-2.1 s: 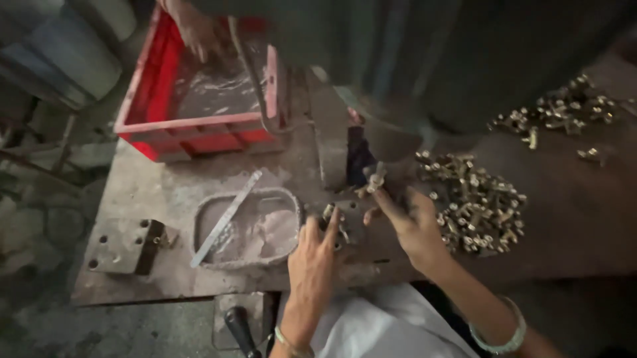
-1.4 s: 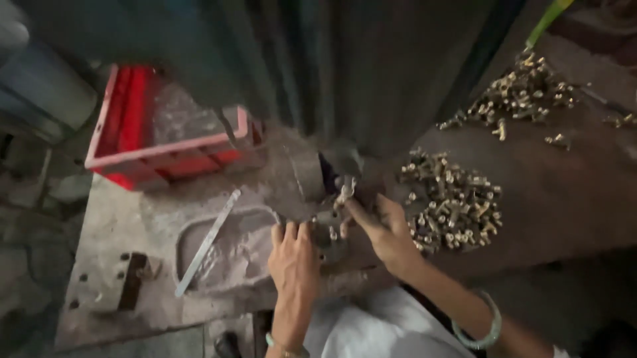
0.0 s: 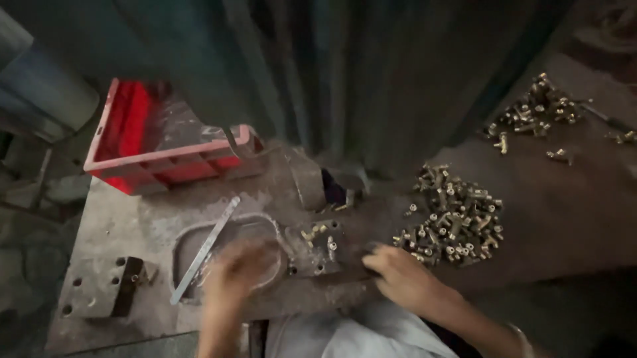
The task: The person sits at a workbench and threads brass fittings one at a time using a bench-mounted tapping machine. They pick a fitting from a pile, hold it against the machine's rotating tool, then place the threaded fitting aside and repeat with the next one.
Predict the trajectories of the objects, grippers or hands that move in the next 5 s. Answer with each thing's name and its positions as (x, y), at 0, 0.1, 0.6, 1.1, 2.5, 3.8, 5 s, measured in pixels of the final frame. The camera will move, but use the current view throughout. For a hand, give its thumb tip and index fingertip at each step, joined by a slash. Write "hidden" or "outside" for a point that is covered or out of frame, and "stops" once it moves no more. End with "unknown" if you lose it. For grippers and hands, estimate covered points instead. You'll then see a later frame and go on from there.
brass valve fitting: (232, 171) (202, 155) hidden hidden hidden hidden hidden
brass valve fitting: (331, 248) (334, 241) (348, 205) hidden (344, 203) (342, 204) (339, 210)
left hand: (262, 265)/(265, 250) (219, 228)/(213, 208) (345, 219)/(336, 200) (400, 231)/(385, 211) (362, 247)/(369, 228) (295, 288)/(291, 278) (312, 247)/(299, 224)
right hand: (370, 282)/(365, 268) (363, 270)/(354, 262) (355, 232)/(350, 217) (345, 215)/(341, 211) (356, 215)/(348, 207) (349, 217)/(339, 212) (348, 217)/(340, 217)

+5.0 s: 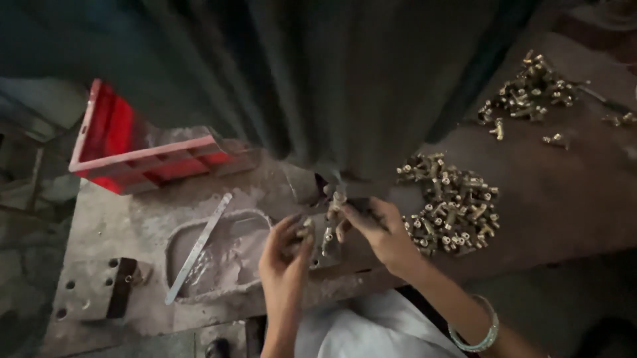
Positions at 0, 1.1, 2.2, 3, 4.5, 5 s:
left hand: (309, 242)/(297, 219) (296, 241)/(300, 217) (279, 276)/(281, 263) (286, 255)/(310, 285) (289, 247)/(324, 262) (290, 230)/(295, 220)
right hand: (346, 211)/(337, 211) (357, 228)/(354, 221) (377, 298)/(375, 279) (364, 343)/(327, 333) outside/(353, 311) (364, 276)/(361, 277)

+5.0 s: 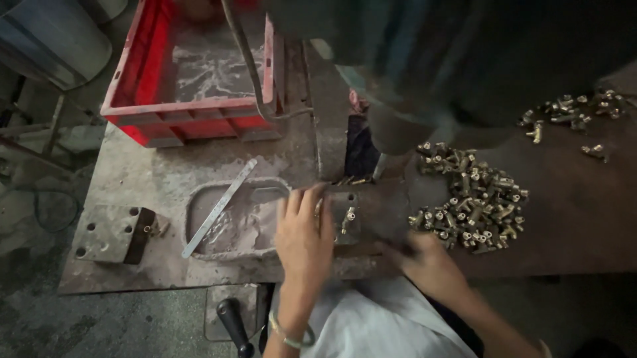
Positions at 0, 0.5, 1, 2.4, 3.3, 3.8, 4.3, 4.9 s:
brass valve fitting: (348, 220) (369, 197) (385, 172) (394, 171) (398, 173) (393, 176) (395, 174) (390, 174)
brass valve fitting: hidden hidden hidden (382, 225) (369, 221) stops
small brass pin: hidden hidden hidden hidden hidden (306, 237) (334, 242) hidden
left hand: (325, 198)/(329, 190) (368, 211)/(358, 191) (376, 218)/(375, 201) (343, 248)/(347, 210) (283, 232)/(289, 219) (297, 248)/(296, 240) (334, 253)/(326, 245) (334, 241)/(324, 229)
right hand: (385, 258)/(380, 258) (375, 222)/(372, 210) (392, 179)/(383, 181) (358, 196)/(363, 192) (360, 166)/(369, 188) (359, 165)/(378, 186) (359, 164)/(376, 179) (357, 168)/(375, 188)

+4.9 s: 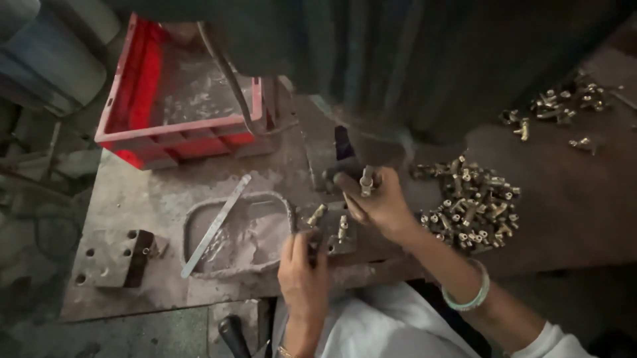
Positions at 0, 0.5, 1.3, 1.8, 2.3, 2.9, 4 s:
brass valve fitting: (317, 215) (323, 216) (328, 227) (330, 214) stops
brass valve fitting: (367, 181) (367, 181) (370, 214) (202, 120) hidden hidden hidden
brass valve fitting: (342, 229) (342, 229) (342, 229) (360, 209) (378, 191) hidden (392, 184)
left hand: (326, 248)/(315, 238) (331, 234)/(319, 215) (329, 232)/(330, 206) (254, 208)/(243, 187) (373, 216)/(360, 191) (415, 219)/(422, 189) (360, 255)/(364, 231)
right hand: (341, 176)/(360, 195) (345, 175)/(363, 188) (357, 214)/(361, 213) (367, 244)/(365, 244) (355, 223)/(356, 212) (344, 190)/(355, 186) (347, 201)/(359, 206)

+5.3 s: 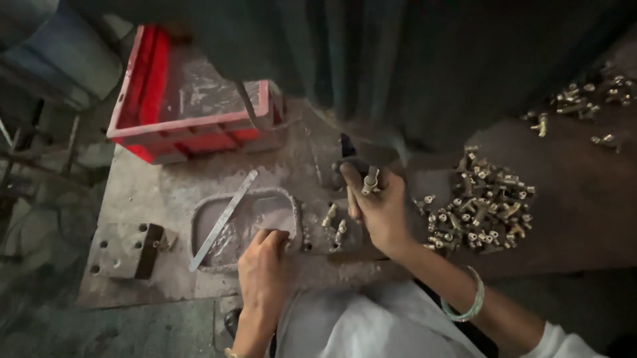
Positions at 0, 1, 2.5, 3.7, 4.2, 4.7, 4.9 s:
brass valve fitting: (340, 232) (340, 232) hidden (369, 214) (374, 187) stops
left hand: (278, 244)/(283, 232) (340, 256)/(334, 245) (336, 226)/(314, 197) (363, 229)/(354, 208) (370, 248)/(359, 221) (393, 233)/(386, 232) (389, 257)/(389, 239)
right hand: (342, 171)/(355, 194) (343, 175)/(348, 188) (345, 190)/(349, 194) (360, 234)/(356, 213) (357, 183)/(363, 199) (344, 197)/(355, 198) (352, 201)/(365, 205)

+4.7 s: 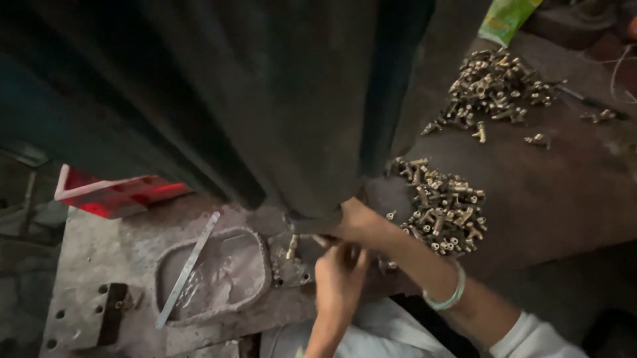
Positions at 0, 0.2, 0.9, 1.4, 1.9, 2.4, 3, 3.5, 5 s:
brass valve fitting: (293, 247) (293, 247) (293, 247) (293, 247) (293, 247) (293, 247) (297, 238) (291, 269) (276, 247)
brass valve fitting: hidden (357, 270) (307, 258) (307, 258) (307, 258) (307, 258) (307, 258) (307, 258) (314, 246)
small brass pin: hidden hidden hidden hidden (260, 278) (300, 273) hidden hidden hidden
left hand: (363, 253)/(357, 252) (354, 281)/(351, 263) (361, 254)/(363, 232) (245, 286)/(248, 271) (251, 289)/(252, 278) (306, 289)/(297, 282) (291, 255)/(287, 235) (290, 279)/(280, 260) (313, 263)/(298, 247)
right hand: (305, 225)/(317, 224) (315, 228)/(329, 230) (302, 227)/(308, 222) (304, 204)/(316, 221) (301, 207)/(312, 215) (299, 205)/(300, 205) (302, 203)/(306, 208) (302, 202)/(302, 209) (331, 262)/(323, 244)

